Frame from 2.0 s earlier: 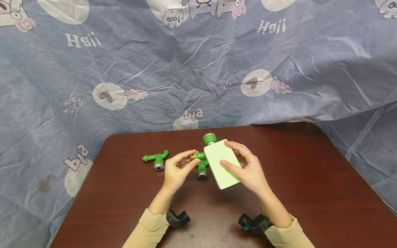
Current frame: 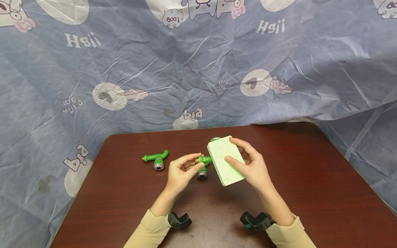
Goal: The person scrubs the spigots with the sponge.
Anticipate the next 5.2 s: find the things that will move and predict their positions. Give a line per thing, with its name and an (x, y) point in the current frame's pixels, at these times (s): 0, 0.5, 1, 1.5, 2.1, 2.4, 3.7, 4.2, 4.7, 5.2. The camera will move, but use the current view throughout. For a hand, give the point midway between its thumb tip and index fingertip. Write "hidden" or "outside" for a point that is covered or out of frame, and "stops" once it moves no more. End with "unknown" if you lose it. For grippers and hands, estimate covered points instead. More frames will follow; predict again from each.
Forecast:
light green sponge: (226, 161) (234, 156) (233, 158) (226, 160) (228, 159) (228, 159) (232, 156) (225, 158) stops
green spigot: (208, 159) (214, 158) (209, 153) (207, 154) (209, 155) (209, 155) (211, 154) (207, 155) (203, 154) (204, 153)
left hand: (206, 161) (205, 161) (202, 157) (201, 157) (203, 157) (204, 158) (203, 158) (204, 158) (200, 156) (200, 155)
right hand: (233, 149) (240, 143) (238, 146) (232, 149) (234, 149) (234, 148) (238, 146) (232, 149) stops

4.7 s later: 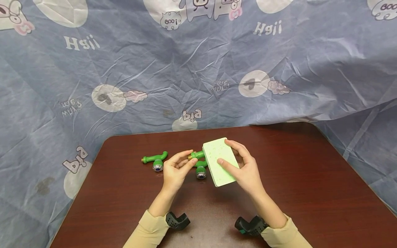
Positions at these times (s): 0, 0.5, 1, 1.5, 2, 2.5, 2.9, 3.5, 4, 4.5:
light green sponge: (221, 162) (223, 161) (228, 158) (218, 168) (228, 159) (223, 161) stops
right hand: (226, 151) (229, 150) (233, 147) (223, 156) (234, 147) (229, 151) stops

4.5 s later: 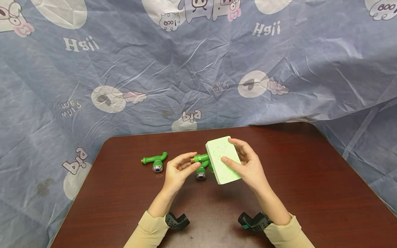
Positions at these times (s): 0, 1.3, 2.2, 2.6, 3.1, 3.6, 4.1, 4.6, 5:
light green sponge: (223, 161) (228, 158) (230, 157) stops
green spigot: (206, 158) (208, 158) (199, 159) (188, 163) (174, 175) (167, 187) (168, 194) (169, 198) (166, 194)
left hand: (202, 160) (196, 157) (186, 158) (175, 163) (161, 174) (155, 184) (158, 188) (160, 191) (156, 189)
right hand: (230, 150) (235, 148) (238, 147) stops

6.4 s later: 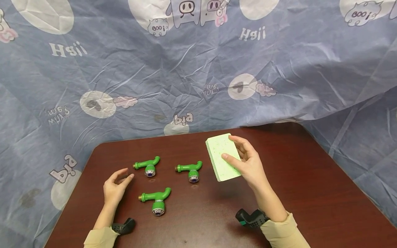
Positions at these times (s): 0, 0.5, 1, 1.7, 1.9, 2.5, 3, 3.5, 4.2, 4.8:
light green sponge: (223, 157) (222, 157) (222, 158) (222, 157) (222, 158) (223, 158) (221, 158) (217, 161) stops
green spigot: (149, 165) (149, 165) (149, 165) (147, 165) (148, 165) (162, 156) (181, 158) (194, 159) stops
left hand: (134, 172) (142, 165) (143, 165) (140, 167) (140, 166) (152, 159) (171, 161) (184, 160) (193, 161) (193, 161)
right hand: (230, 147) (230, 147) (230, 147) (230, 147) (230, 147) (230, 147) (229, 147) (224, 150) stops

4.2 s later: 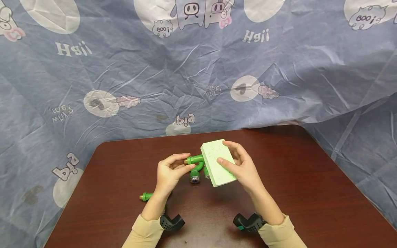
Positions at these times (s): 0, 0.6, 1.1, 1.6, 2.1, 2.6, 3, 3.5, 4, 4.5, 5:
light green sponge: (218, 163) (218, 163) (218, 163) (217, 164) (222, 161) (219, 166) (215, 168) (216, 167) (219, 166) (216, 169) (215, 170)
right hand: (225, 151) (224, 152) (224, 152) (223, 153) (228, 149) (223, 154) (219, 157) (220, 156) (223, 155) (219, 158) (218, 159)

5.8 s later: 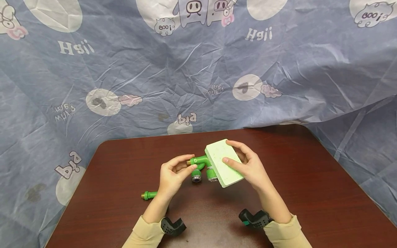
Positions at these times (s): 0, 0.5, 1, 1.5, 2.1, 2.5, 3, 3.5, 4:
light green sponge: (225, 163) (216, 170) (220, 167) (221, 165) stops
green spigot: (205, 161) (193, 159) (198, 158) (201, 160) stops
right hand: (229, 152) (220, 159) (224, 156) (226, 154) (226, 154) (226, 154) (225, 154) (227, 153) (228, 153)

